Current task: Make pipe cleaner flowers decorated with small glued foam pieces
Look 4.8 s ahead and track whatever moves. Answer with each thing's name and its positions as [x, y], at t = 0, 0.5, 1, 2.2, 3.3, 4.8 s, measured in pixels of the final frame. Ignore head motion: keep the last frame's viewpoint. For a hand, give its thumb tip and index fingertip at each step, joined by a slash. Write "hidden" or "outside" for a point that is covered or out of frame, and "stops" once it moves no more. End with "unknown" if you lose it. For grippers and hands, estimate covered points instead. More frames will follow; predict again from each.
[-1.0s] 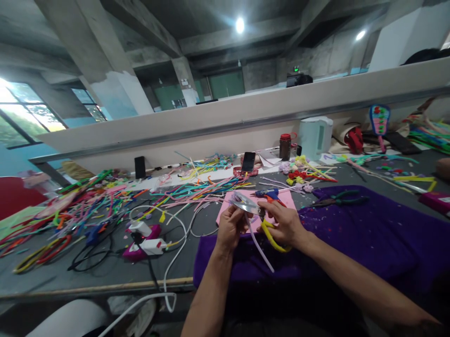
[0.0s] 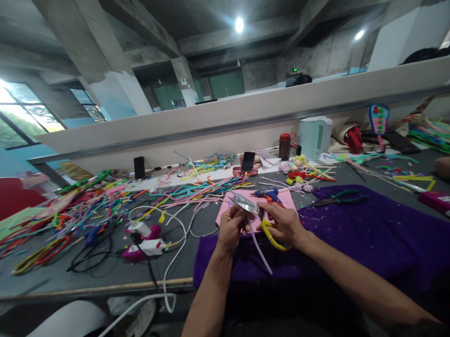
yellow-handled scissors: [260, 213] [261, 213] [260, 213] [263, 211] [261, 212] [283, 222]
lilac pipe cleaner flower: [252, 233] [249, 231] [250, 232] [249, 232] [252, 229] [255, 252]
left hand: [246, 209]/[248, 212] [245, 208]/[245, 210] [245, 209]/[245, 209] [244, 206]/[244, 209] [246, 208]/[245, 213] [251, 230]/[252, 228]
right hand: [261, 227]/[258, 205] [263, 226]/[259, 204] [262, 225]/[259, 204] [262, 226]/[261, 202] [262, 225]/[259, 204] [278, 236]/[274, 211]

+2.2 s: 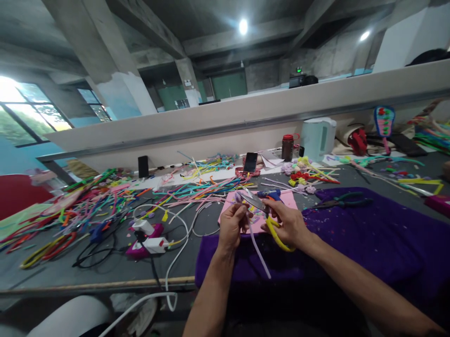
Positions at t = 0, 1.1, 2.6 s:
yellow-handled scissors: [266, 212] [263, 213] [286, 224]
lilac pipe cleaner flower: [251, 232] [255, 229] [258, 253]
left hand: [247, 206]/[247, 210] [248, 208]/[248, 213] [254, 230]/[255, 229]
right hand: [265, 227]/[264, 203] [265, 225]/[262, 204] [280, 237]/[277, 211]

